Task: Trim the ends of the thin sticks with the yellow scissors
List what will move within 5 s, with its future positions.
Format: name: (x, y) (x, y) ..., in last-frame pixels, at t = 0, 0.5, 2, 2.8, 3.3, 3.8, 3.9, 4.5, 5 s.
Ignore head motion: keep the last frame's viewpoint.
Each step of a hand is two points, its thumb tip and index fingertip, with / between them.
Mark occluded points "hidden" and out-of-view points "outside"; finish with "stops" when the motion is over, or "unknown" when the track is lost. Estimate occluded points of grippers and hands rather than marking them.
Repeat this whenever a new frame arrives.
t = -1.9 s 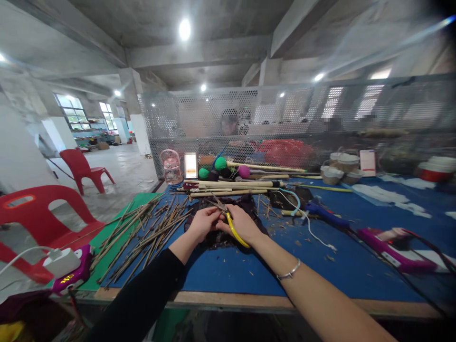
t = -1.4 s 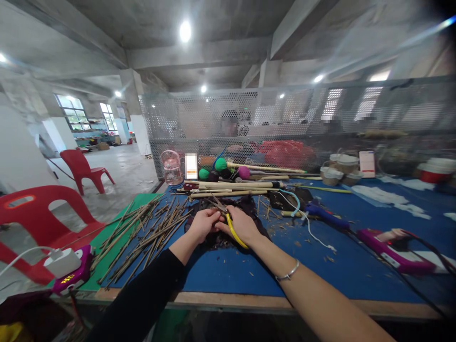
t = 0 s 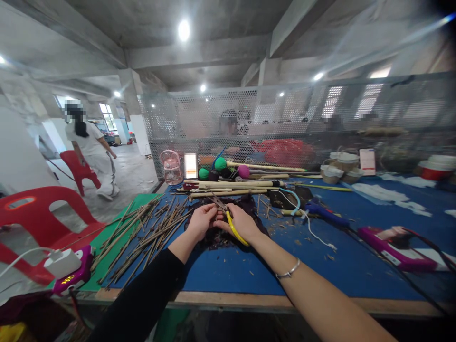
yellow and red handled scissors: (230, 219) (230, 219) (234, 212) (233, 210) (230, 217) stops
left hand: (220, 208)/(221, 207) (223, 212)/(223, 210) (218, 210)/(219, 208) (217, 206)/(217, 205) (222, 212)/(223, 209) (222, 209)/(221, 213) (221, 209)/(221, 213) stops
right hand: (218, 224)/(225, 212) (217, 226)/(223, 211) (225, 215)/(232, 206) (226, 211)/(232, 207) (220, 220)/(231, 211) stops

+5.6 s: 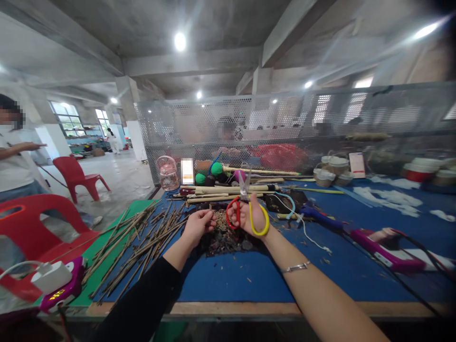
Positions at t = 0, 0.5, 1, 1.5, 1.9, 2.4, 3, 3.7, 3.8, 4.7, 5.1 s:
yellow and red handled scissors: (247, 207) (248, 207) (234, 214) (227, 224) stops
short thin brown sticks: (212, 210) (212, 210) (211, 209) (214, 216) stops
left hand: (216, 212)/(215, 214) (215, 211)/(215, 212) (214, 210)/(215, 211) (219, 216)/(218, 217) (217, 215)/(215, 221) (218, 217)/(216, 223) (214, 216)/(214, 216) (215, 215)/(216, 218) (217, 217)/(217, 219) (215, 218)/(215, 225) (214, 213)/(215, 221)
right hand: (253, 193)/(236, 210) (258, 192)/(239, 206) (222, 217)/(229, 215) (216, 229)/(224, 218) (217, 228)/(228, 225) (216, 230)/(228, 225) (217, 230)/(228, 220) (216, 227)/(227, 222) (215, 230)/(226, 221) (217, 230)/(226, 224) (217, 225)/(227, 225)

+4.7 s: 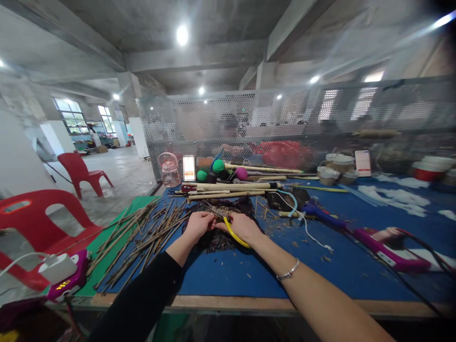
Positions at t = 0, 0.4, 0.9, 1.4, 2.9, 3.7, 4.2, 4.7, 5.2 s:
yellow and red handled scissors: (227, 222) (228, 220) (228, 220) (227, 220) (227, 222) (237, 211) (235, 212) (235, 212) (238, 210)
left hand: (216, 214)/(216, 221) (216, 209)/(217, 217) (217, 212)/(217, 221) (215, 210)/(214, 212) (213, 214)/(214, 220) (168, 217)/(163, 215) (164, 216)/(163, 220) unknown
right hand: (218, 226)/(228, 221) (218, 222)/(228, 221) (217, 223)/(229, 221) (217, 225)/(228, 217) (216, 225)/(228, 222) (226, 209)/(235, 217) (225, 210)/(234, 218) (224, 212)/(233, 219) (227, 208)/(235, 214)

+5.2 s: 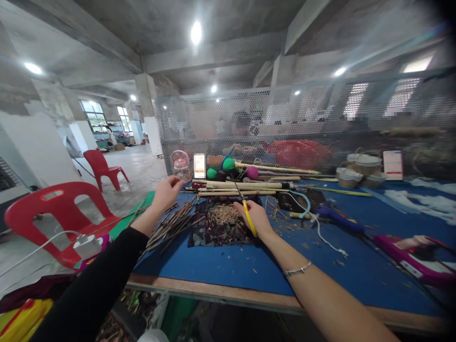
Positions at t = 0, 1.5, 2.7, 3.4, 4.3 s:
yellow and red handled scissors: (246, 207) (259, 205) (263, 198) (247, 202) (244, 209)
thin light brown stick: (180, 184) (231, 254) (216, 202) (235, 219) (225, 219)
left hand: (183, 182)/(182, 184) (234, 229)/(246, 223) (224, 203)/(228, 207) (238, 218)/(239, 232) (222, 200)/(224, 204)
right hand: (235, 204)/(243, 212) (243, 202)/(245, 207) (245, 194)/(251, 200) (230, 207)/(238, 207) (234, 211)/(241, 211)

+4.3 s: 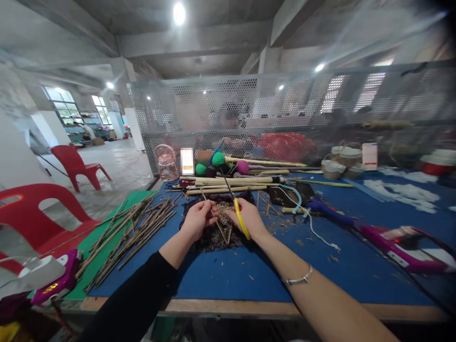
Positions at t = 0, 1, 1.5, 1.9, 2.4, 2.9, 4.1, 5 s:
yellow and red handled scissors: (237, 208) (245, 199) (256, 192) (235, 204) (227, 212) stops
thin light brown stick: (217, 220) (235, 210) (242, 197) (226, 215) (212, 212) (214, 214) (216, 220) (222, 224)
left hand: (213, 200)/(215, 204) (221, 212)/(216, 219) (214, 225)/(211, 227) (199, 195)/(200, 199) (215, 200)/(216, 205) (221, 208)/(219, 207) (222, 207)/(224, 201) (227, 213)/(227, 207)
right hand: (226, 211)/(233, 210) (228, 209)/(236, 205) (236, 199)/(246, 198) (221, 214)/(228, 210) (215, 214)/(220, 214) (218, 212)/(226, 212) stops

